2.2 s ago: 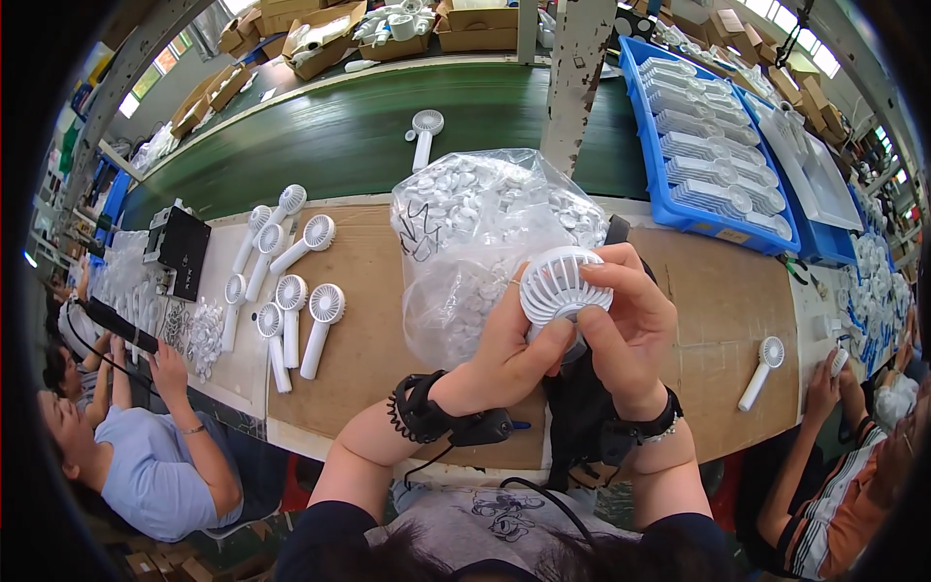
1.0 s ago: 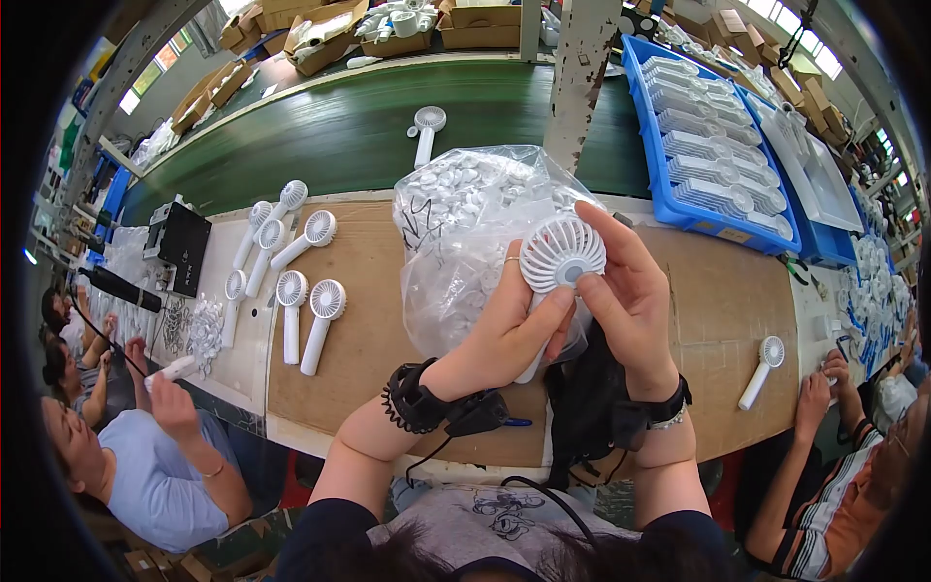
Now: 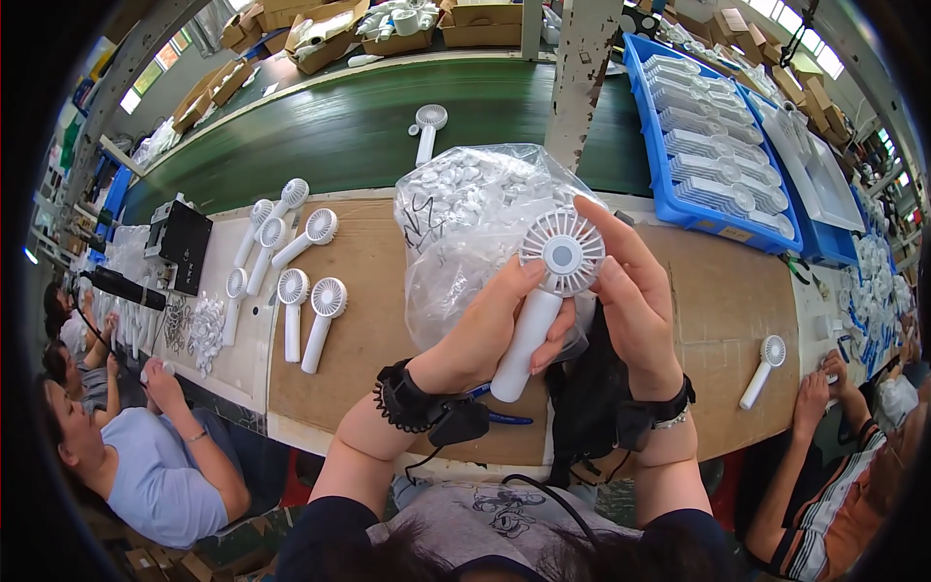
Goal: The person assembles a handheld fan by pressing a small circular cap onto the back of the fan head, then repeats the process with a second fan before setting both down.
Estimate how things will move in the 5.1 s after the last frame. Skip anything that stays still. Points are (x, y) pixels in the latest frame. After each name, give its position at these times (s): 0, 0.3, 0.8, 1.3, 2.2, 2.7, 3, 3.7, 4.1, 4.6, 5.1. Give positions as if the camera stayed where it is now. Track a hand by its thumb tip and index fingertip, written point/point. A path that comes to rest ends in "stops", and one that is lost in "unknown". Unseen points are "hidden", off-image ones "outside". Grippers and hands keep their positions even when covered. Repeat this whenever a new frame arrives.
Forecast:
white handheld fan: (557, 269) (566, 268) (548, 281) (551, 282) (579, 273) (565, 298) (509, 279) (316, 295) (260, 296) (258, 315) (258, 315)
white handheld fan: hidden hidden hidden hidden hidden hidden (578, 280) (578, 280) (578, 280) (582, 282) (479, 374)
left hand: (541, 261)/(573, 271) (556, 286)/(559, 266) (557, 332)/(529, 261) (568, 344)/(530, 261) (586, 322)/(540, 236) (567, 332)/(583, 265) (499, 328)/(496, 240) (322, 318)/(275, 270) (266, 318)/(236, 285) (375, 343)/(343, 280) (506, 377)/(482, 291)
right hand: (596, 265)/(588, 199) (579, 293)/(585, 210) (550, 311)/(561, 247) (551, 317)/(558, 238) (581, 288)/(588, 225) (630, 260)/(580, 231) (614, 262)/(589, 248) (664, 303)/(655, 276) (696, 331)/(699, 295) (588, 288)/(585, 241) (523, 397)/(536, 344)

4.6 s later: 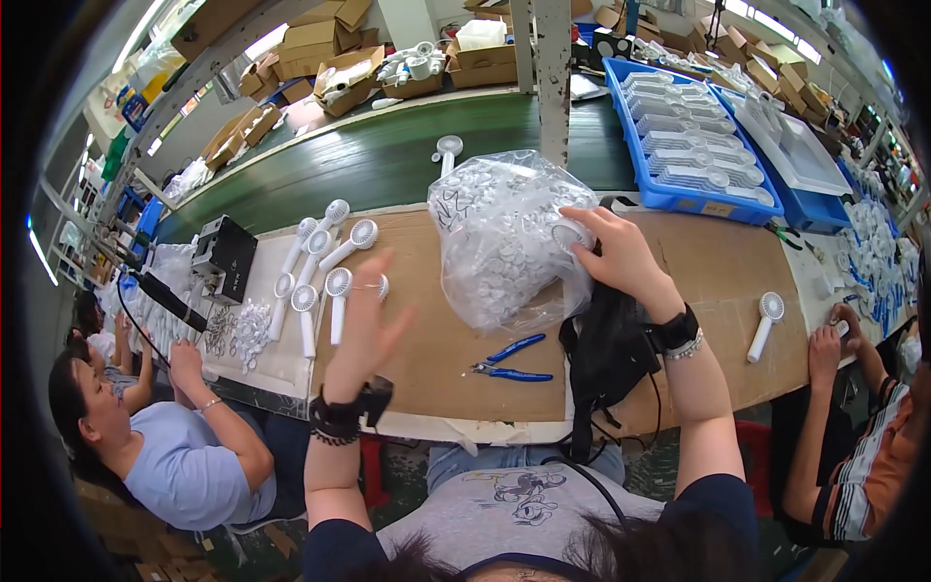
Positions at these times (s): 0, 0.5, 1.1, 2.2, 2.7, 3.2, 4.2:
white handheld fan: (572, 237) (494, 279) (491, 298) (508, 284) stops
left hand: (412, 305)/(388, 251) (517, 300)/(495, 242) (511, 323)/(528, 290) (533, 311)/(515, 266) (537, 316)/(527, 272) (539, 328)/(531, 275) (541, 323)/(525, 272)
right hand: (581, 249)/(572, 211) (530, 305)/(531, 251) (538, 318)/(529, 288) (535, 337)/(540, 309) (536, 335)/(541, 312) stops

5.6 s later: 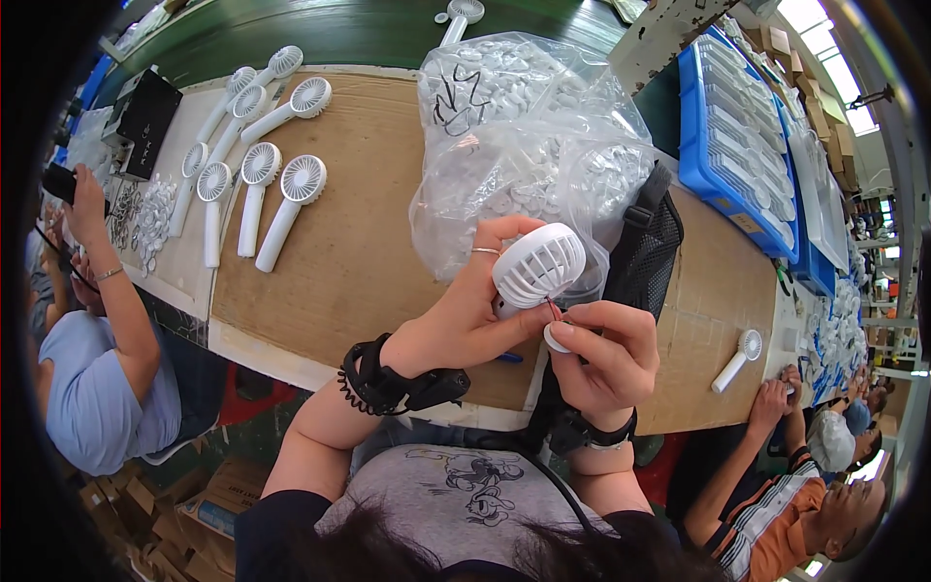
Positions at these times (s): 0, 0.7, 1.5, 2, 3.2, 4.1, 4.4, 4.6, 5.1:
white handheld fan: (538, 269) (540, 269) (544, 277) (542, 281) (548, 298) (546, 305) (546, 304) (548, 300) (548, 290)
left hand: (550, 315)/(540, 230) (546, 307)/(546, 230) (547, 319)/(548, 234) (547, 342)/(556, 254) (550, 384)/(559, 261) (550, 396)/(557, 269) (551, 383)/(555, 264) (549, 384)/(558, 271) (549, 338)/(554, 276)
right hand: (553, 333)/(559, 328) (549, 335)/(551, 321) (551, 329)/(553, 324) (550, 333)/(559, 321) (559, 343)/(580, 333) (557, 355)/(574, 352) (560, 354)/(574, 348) (560, 352)/(576, 343) (570, 325)/(586, 310)

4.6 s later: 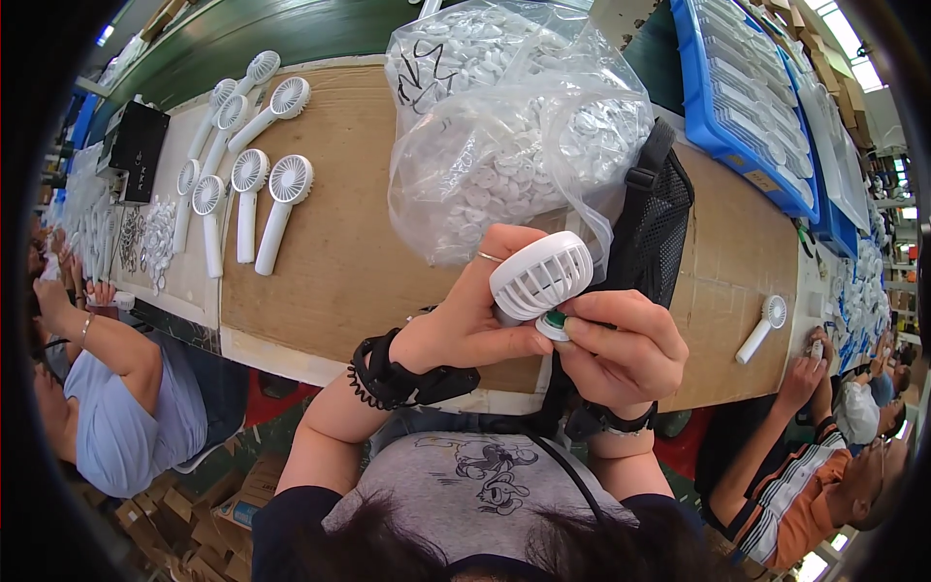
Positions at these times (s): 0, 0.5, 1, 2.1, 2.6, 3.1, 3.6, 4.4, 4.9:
left hand: (547, 369)/(549, 245) (545, 319)/(549, 250) (547, 303)/(551, 245) (540, 274)/(567, 248) (543, 269)/(565, 251) (540, 273)/(562, 255) (537, 271)/(560, 255) (537, 284)/(565, 258) (544, 297)/(568, 260)
right hand: (558, 333)/(571, 324) (568, 303)/(582, 286) (567, 294)/(585, 285) (577, 279)/(592, 275) (569, 284)/(586, 280) (565, 287)/(581, 275) (560, 290)/(573, 279) (553, 296)/(583, 259) (559, 300)/(576, 256)

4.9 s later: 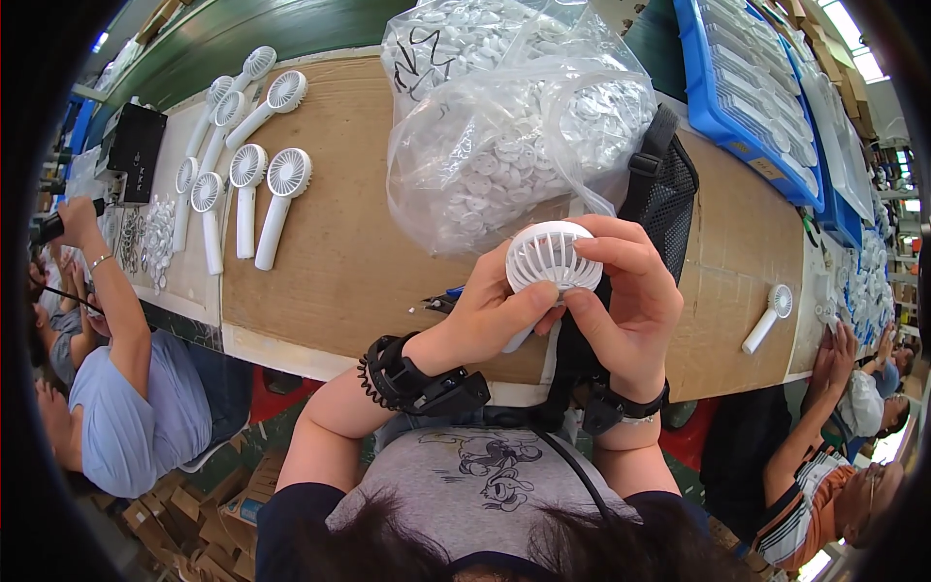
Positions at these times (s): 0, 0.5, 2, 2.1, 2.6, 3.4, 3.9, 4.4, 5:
white handheld fan: (553, 263) (554, 264) (561, 247) (563, 247) (560, 239) (557, 257) (560, 259) (558, 252) (572, 249)
left hand: (548, 287)/(573, 249) (555, 291)/(572, 252) (553, 279)/(552, 231) (554, 278)/(554, 230) (553, 269)/(554, 229) (538, 291)/(549, 206) (529, 299)/(537, 221) (531, 286)/(532, 205) (541, 285)/(541, 211)
right hand: (565, 290)/(581, 244) (573, 286)/(578, 249) (568, 282)/(584, 200) (569, 281)/(587, 203) (564, 269)/(582, 194) (552, 296)/(567, 209) (551, 298)/(566, 222) (552, 286)/(565, 206) (568, 275)/(576, 203)

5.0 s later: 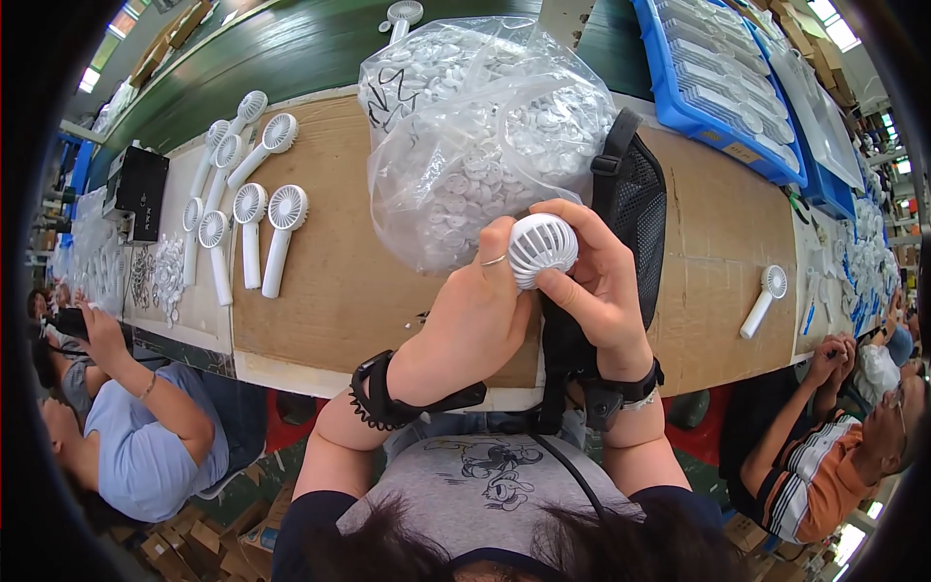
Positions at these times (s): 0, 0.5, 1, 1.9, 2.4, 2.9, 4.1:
white handheld fan: (541, 252) (527, 249) (524, 246) (518, 260) (521, 253) (454, 243) (326, 302)
left hand: (519, 289)/(510, 221) (540, 290)/(521, 214) (535, 286)/(512, 198) (549, 305)/(528, 235) (545, 288)/(532, 233) (418, 215)/(497, 230) (303, 269)/(400, 281)
right hand: (537, 275)/(539, 209) (568, 263)/(551, 189) (545, 263)/(545, 189) (521, 298)/(531, 225) (531, 282)/(532, 210) (570, 260)/(556, 197) (565, 278)/(544, 213)

